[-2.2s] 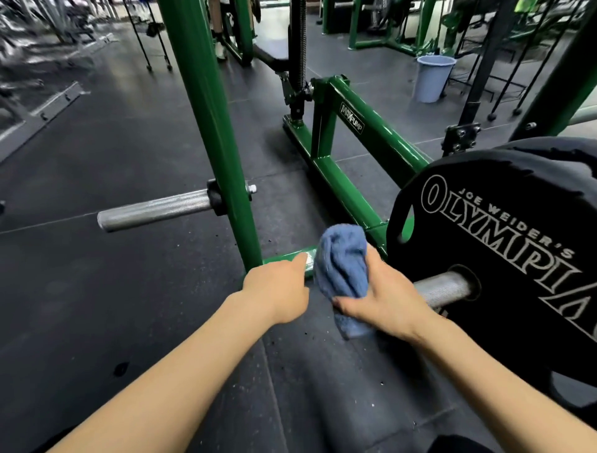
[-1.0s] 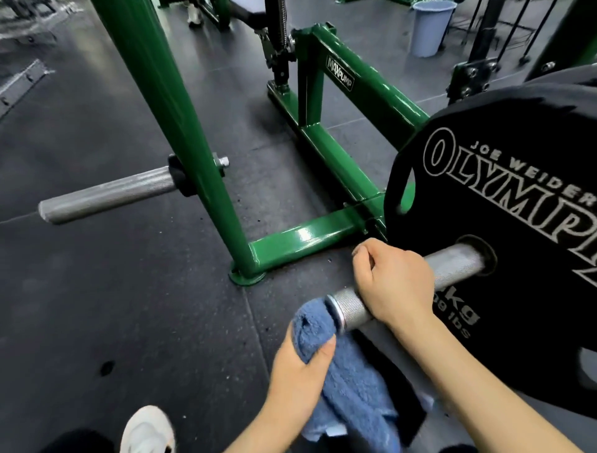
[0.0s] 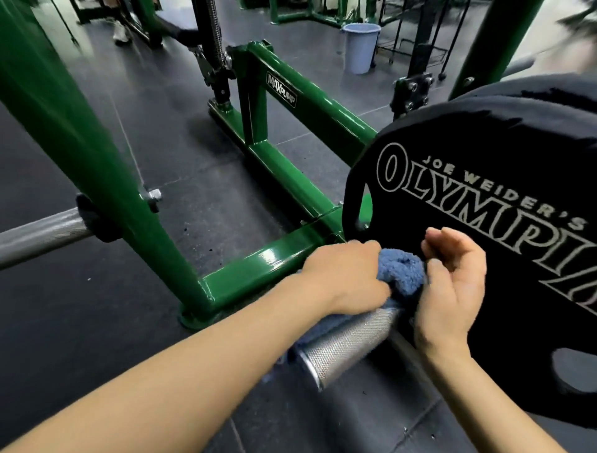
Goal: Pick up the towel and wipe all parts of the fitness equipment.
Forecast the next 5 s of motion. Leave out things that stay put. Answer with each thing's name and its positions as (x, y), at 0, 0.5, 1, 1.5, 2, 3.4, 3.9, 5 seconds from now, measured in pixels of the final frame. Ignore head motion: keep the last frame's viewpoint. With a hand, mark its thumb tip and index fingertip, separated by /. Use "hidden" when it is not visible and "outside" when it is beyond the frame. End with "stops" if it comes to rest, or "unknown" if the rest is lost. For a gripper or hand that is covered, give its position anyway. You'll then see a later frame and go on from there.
blue towel: (387, 277) (394, 263) (391, 204) (369, 271) (361, 246) (335, 245) (272, 251) (278, 249)
left hand: (386, 280)/(372, 260) (400, 269)/(398, 259) (394, 227)/(409, 192) (386, 303)/(401, 284) (359, 275)/(384, 242) (327, 278)/(353, 252) (285, 269)/(281, 234) (244, 266)/(236, 244)
right hand: (432, 265)/(440, 228) (437, 257)/(443, 231) (428, 229)/(431, 201) (425, 235)/(417, 212) (414, 236)/(397, 221) (378, 248)/(369, 249) (322, 239)/(325, 243) (250, 263)/(273, 240)

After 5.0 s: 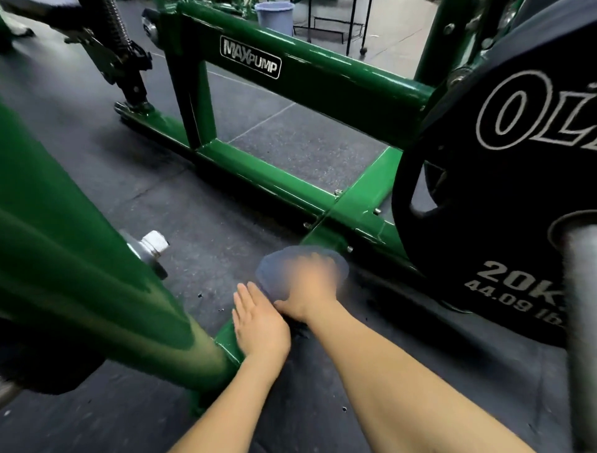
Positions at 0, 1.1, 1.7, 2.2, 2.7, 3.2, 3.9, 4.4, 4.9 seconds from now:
blue towel: (300, 269) (344, 222) (344, 229) (343, 236) (316, 268) (286, 299) (283, 322) (269, 301) (277, 307)
left hand: (264, 307)/(241, 281) (301, 282)/(289, 254) (300, 284)/(289, 255) (302, 283)/(289, 255) (279, 310)/(278, 300) (266, 343)/(258, 310) (262, 404)/(221, 411) (234, 387)/(180, 361) (256, 402)/(245, 413)
right hand: (271, 300)/(288, 260) (322, 227)/(339, 205) (324, 232)/(337, 216) (322, 246)/(327, 230) (293, 295)/(292, 274) (261, 348)/(247, 324) (254, 368)/(249, 356) (216, 328)/(207, 322) (254, 357)/(248, 342)

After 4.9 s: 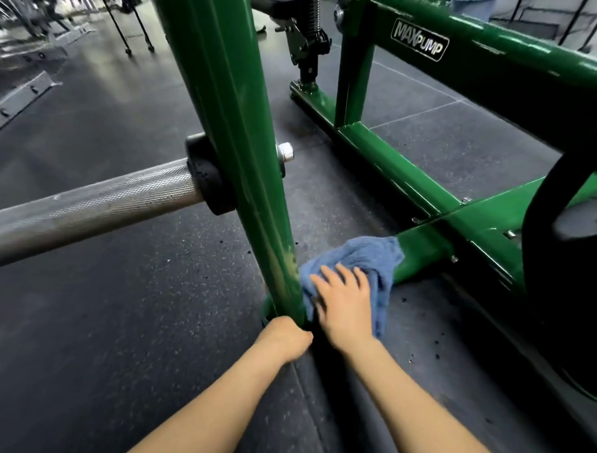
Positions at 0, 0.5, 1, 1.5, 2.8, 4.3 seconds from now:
blue towel: (354, 273) (381, 268) (384, 265) (353, 270) (306, 307) (287, 304)
left hand: (307, 334)/(296, 339) (330, 314)/(322, 284) (320, 325)/(325, 304) (296, 316)/(277, 279) (266, 304)/(272, 283) (250, 230)/(254, 207)
right hand: (320, 303)/(319, 289) (334, 292)/(345, 266) (344, 265)/(357, 249) (315, 259)/(331, 253) (332, 286)/(332, 302) (270, 300)/(300, 302)

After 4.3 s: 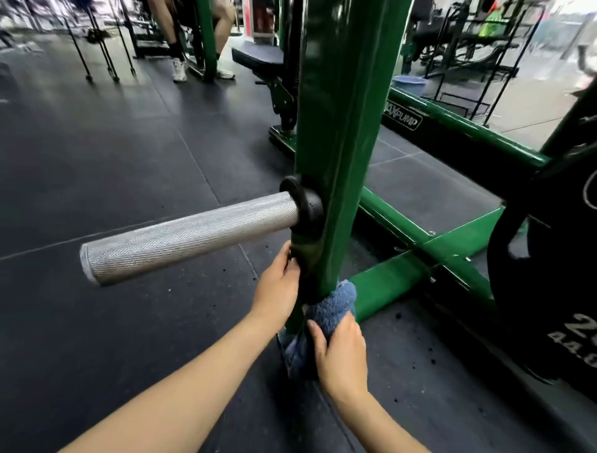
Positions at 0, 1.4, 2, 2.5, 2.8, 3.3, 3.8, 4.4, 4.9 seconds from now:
blue towel: (322, 319) (346, 255) (285, 349) (303, 311) (299, 283) (323, 330) (298, 355) (313, 359) (255, 337)
left hand: (296, 253)/(294, 234) (310, 268)/(310, 230) (275, 297)/(277, 294) (287, 252)/(286, 268) (308, 245)/(298, 246) (304, 280)/(294, 276) (275, 307)/(281, 309) (327, 359)/(282, 299) (257, 335)/(257, 279)
right hand: (309, 315)/(329, 318) (333, 262)/(343, 260) (327, 275)/(305, 290) (354, 281)/(340, 243) (352, 280)/(339, 243) (356, 281)/(338, 243) (329, 314)/(336, 319) (291, 353)/(306, 337) (316, 336)/(310, 338)

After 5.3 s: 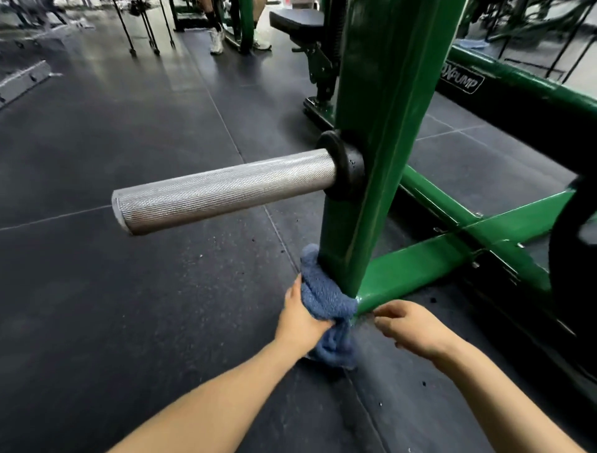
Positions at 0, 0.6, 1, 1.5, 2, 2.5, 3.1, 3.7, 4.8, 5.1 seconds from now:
blue towel: (326, 306) (309, 321) (349, 373) (383, 297) (433, 180) (441, 136) (445, 183) (433, 217) (415, 130) outside
left hand: (341, 316)/(314, 280) (317, 325)/(301, 290) (358, 358)/(349, 345) (395, 307)/(358, 256) (369, 181)/(328, 73) (390, 201)/(343, 128) (386, 199)/(349, 119) (385, 199)/(348, 118) (289, 188)/(284, 156) (288, 192)/(293, 168)
right hand: (380, 323)/(384, 323) (373, 316)/(377, 316) (340, 312)/(353, 328) (378, 285)/(391, 255) (429, 183)/(441, 131) (438, 144)/(420, 72) (448, 164)/(427, 110) (439, 175)/(412, 150) (418, 165)/(441, 65) (360, 72)/outside

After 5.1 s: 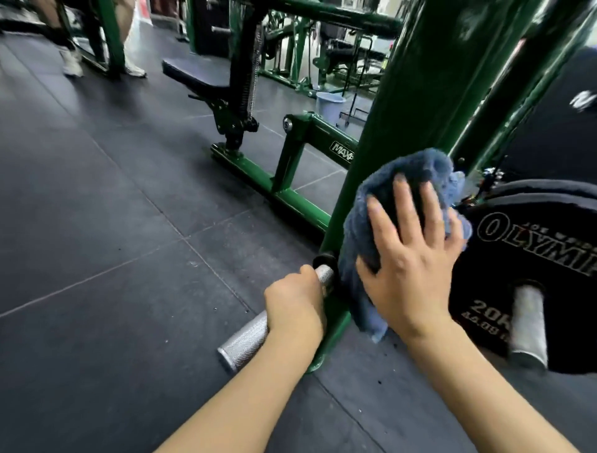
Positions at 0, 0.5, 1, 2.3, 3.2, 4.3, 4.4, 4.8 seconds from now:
blue towel: (396, 224) (398, 254) (391, 367) (337, 334) (320, 302) (296, 334) (298, 328) (296, 337)
left hand: (305, 297)/(304, 279) (291, 313)/(288, 288) (293, 310)/(290, 291) (291, 312)/(286, 293) (290, 308)/(286, 292) (277, 323)/(272, 320) (278, 328)/(265, 320) (274, 333)/(269, 323)
right hand: (371, 249)/(375, 198) (388, 230)/(371, 199) (404, 373)/(393, 335) (364, 333)/(365, 298) (310, 263)/(314, 246) (293, 321)/(290, 280) (303, 302)/(304, 268) (290, 333)/(285, 293)

